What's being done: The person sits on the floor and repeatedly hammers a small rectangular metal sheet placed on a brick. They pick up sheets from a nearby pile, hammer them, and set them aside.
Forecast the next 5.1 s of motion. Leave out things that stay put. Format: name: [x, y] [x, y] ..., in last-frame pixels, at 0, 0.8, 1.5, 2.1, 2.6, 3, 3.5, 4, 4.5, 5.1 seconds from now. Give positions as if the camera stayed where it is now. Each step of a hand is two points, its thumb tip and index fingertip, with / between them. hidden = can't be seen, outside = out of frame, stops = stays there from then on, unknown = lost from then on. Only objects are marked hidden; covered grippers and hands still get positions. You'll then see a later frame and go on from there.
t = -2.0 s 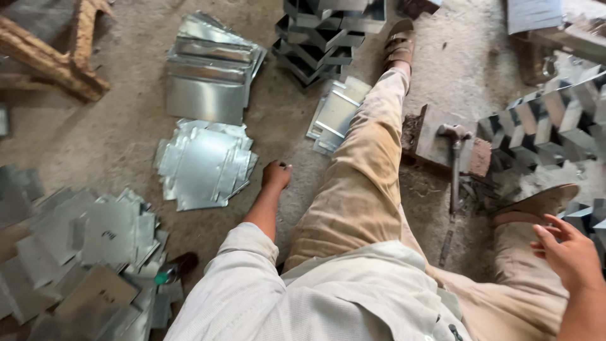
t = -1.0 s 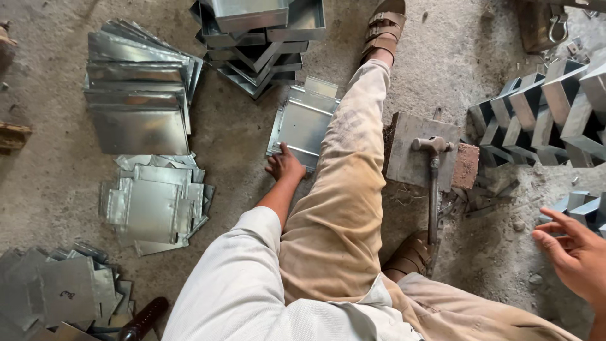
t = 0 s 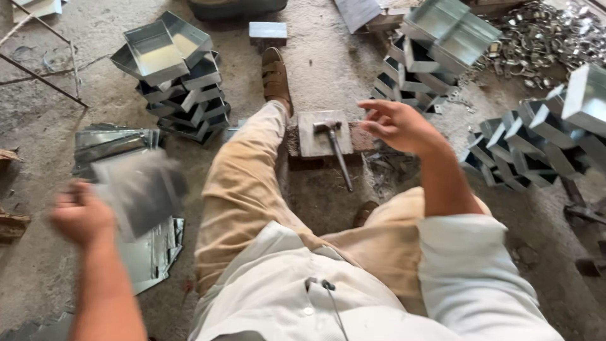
tabbed metal sheet with a small hole: [140, 192] [327, 82] [319, 133] [347, 140] [335, 122] [336, 123] [336, 120] [332, 120] [335, 122] [336, 123]
hammer: [335, 147] [335, 147] [383, 146] [479, 76] [492, 138] [414, 105] [410, 116] [388, 139] [380, 145] [387, 137]
left hand: [83, 188]/[87, 188] [266, 45]/[270, 44] [285, 123]/[277, 127] [338, 150]/[324, 120] [326, 132]/[306, 112] [325, 130]/[306, 112] [324, 126]/[307, 109] [319, 127]/[303, 110] [322, 129]/[309, 113] [324, 130]/[310, 113]
right hand: [365, 126]/[361, 104] [439, 144]/[436, 128] [380, 169]/[386, 169] [444, 111]/[445, 112] [451, 142]/[456, 133] [405, 121]/[406, 132] [404, 129]/[403, 142] [391, 143]/[394, 147] [384, 146]/[388, 156] [393, 143]/[394, 150]

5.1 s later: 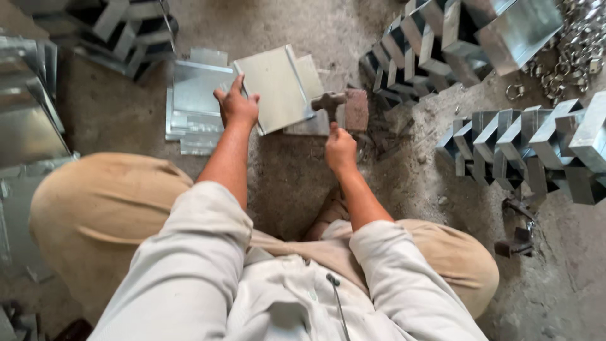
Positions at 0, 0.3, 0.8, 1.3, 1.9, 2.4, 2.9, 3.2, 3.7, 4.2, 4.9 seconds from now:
tabbed metal sheet with a small hole: [273, 89] [277, 90] [278, 88] [280, 93] [281, 96] [285, 95] [285, 101] [286, 100] [288, 99] [286, 104] [288, 106]
hammer: [331, 114] [471, 94] [424, 64] [381, 75] [394, 72] [351, 92] [333, 116] [476, 100] [429, 74] [355, 82] [464, 84]
left hand: [258, 98]/[240, 74] [260, 97]/[231, 71] [259, 96]/[235, 69] [260, 99]/[239, 72] [262, 102]/[241, 75] [274, 105]/[243, 70] [272, 110]/[245, 76] [271, 109]/[247, 77] [271, 108]/[250, 76] [268, 111]/[248, 78] [270, 113]/[253, 79]
right hand: [338, 121]/[337, 127] [436, 118]/[413, 105] [404, 100]/[388, 99] [377, 103]/[365, 107] [380, 102]/[371, 110] [352, 115]/[350, 124] [333, 124]/[336, 135] [426, 119]/[410, 111] [416, 105]/[397, 110] [361, 109]/[357, 121] [415, 118]/[400, 112]

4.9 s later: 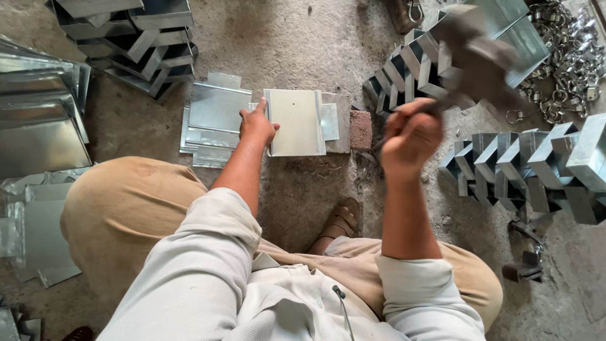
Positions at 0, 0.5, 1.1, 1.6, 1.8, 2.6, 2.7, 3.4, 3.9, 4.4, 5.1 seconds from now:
hammer: [453, 95] [385, 84] [386, 83] [377, 101] [483, 104] [335, 129] [355, 106] [345, 102] [339, 124] [331, 130] [363, 100]
right hand: [411, 125]/[398, 121] [376, 119]/[370, 125] [373, 120]/[370, 130] [368, 127]/[371, 123] [440, 125]/[422, 124] [341, 142]/[343, 141] [350, 128]/[354, 127] [343, 127]/[346, 132] [338, 138]/[343, 141] [339, 143]/[341, 142] [354, 126]/[348, 130]

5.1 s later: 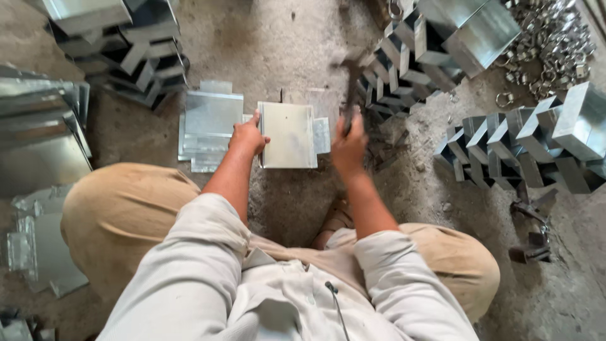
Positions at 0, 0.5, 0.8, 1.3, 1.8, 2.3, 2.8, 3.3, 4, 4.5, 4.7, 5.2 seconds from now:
tabbed metal sheet with a small hole: [288, 135] [285, 137] [287, 135] [288, 136] [284, 133] [282, 135] [310, 98] [291, 126] [269, 115] [269, 116] [268, 118] [272, 120]
hammer: [350, 95] [325, 126] [429, 87] [381, 71] [348, 87] [333, 114] [425, 91] [415, 110] [324, 143] [352, 146] [343, 117] [328, 131]
left hand: [268, 140]/[256, 108] [266, 142]/[254, 110] [268, 141]/[256, 110] [269, 141]/[258, 110] [264, 142]/[252, 110] [260, 133]/[228, 107] [283, 108]/[282, 108] [260, 129]/[248, 132] [251, 118]/[222, 118] [251, 119]/[222, 117] stops
right hand: [344, 121]/[340, 126] [331, 148]/[335, 143] [381, 108]/[378, 108] [360, 108]/[362, 107] [342, 121]/[349, 116] [336, 139]/[340, 131] [439, 106]/[402, 111] [417, 120]/[396, 129] [326, 147]/[333, 156] [336, 153]/[338, 152] [341, 142]/[337, 150] [327, 145]/[328, 162]

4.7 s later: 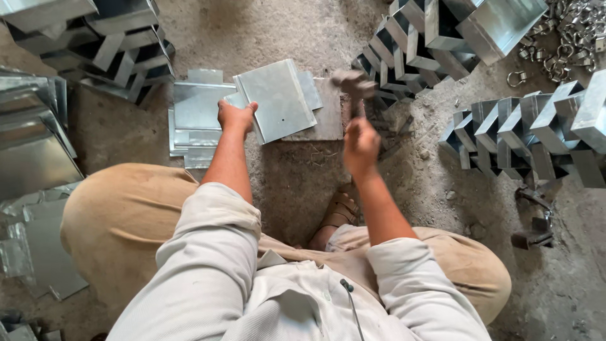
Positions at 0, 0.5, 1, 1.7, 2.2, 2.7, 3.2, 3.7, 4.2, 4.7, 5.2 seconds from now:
tabbed metal sheet with a small hole: [275, 101] [279, 104] [280, 105] [282, 112] [283, 111] [283, 115] [283, 113] [283, 118] stops
hammer: [356, 101] [338, 116] [331, 127] [361, 93] [341, 106] [331, 117] [330, 128] [345, 122] [399, 136] [416, 114] [407, 96]
left hand: [256, 105]/[228, 104] [259, 108]/[230, 105] [260, 111]/[238, 112] [261, 114]/[243, 114] [261, 114]/[230, 107] [262, 115]/[232, 108] [260, 115]/[237, 115] [261, 119]/[230, 114] [265, 122]/[238, 120] stops
right hand: [355, 128]/[349, 135] [338, 131]/[339, 148] [336, 132]/[340, 140] [359, 118]/[353, 131] [341, 123]/[339, 133] [335, 126]/[335, 138] [333, 133]/[337, 146] [340, 137]/[341, 146] [383, 145]/[372, 137] [397, 130]/[381, 121] [399, 123]/[378, 121]

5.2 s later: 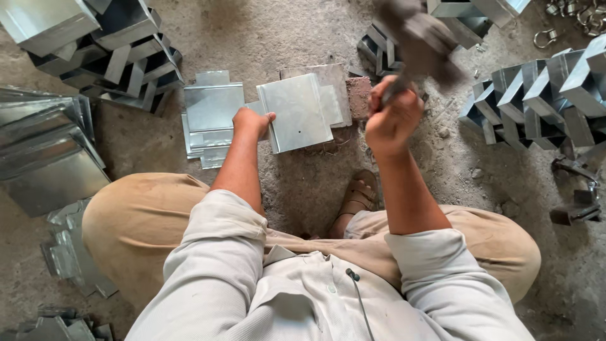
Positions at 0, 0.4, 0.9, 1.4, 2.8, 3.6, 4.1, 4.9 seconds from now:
tabbed metal sheet with a small hole: [294, 113] [296, 113] [299, 111] [298, 109] [296, 109] [295, 107] [293, 103] [288, 97]
hammer: [407, 71] [348, 80] [341, 90] [335, 99] [374, 36] [335, 63] [371, 62] [382, 73]
left hand: [274, 116]/[251, 119] [275, 117]/[251, 120] [278, 116]/[250, 118] [277, 115]/[251, 117] [278, 113]/[245, 112] [275, 113]/[243, 111] [271, 110]/[240, 113] [265, 107]/[240, 112]
right hand: [400, 102]/[381, 102] [353, 97]/[351, 105] [348, 102]/[349, 116] [345, 106]/[349, 112] [371, 60]/[369, 66] [335, 87]/[341, 89] [361, 92]/[364, 98] [373, 102]/[380, 111]

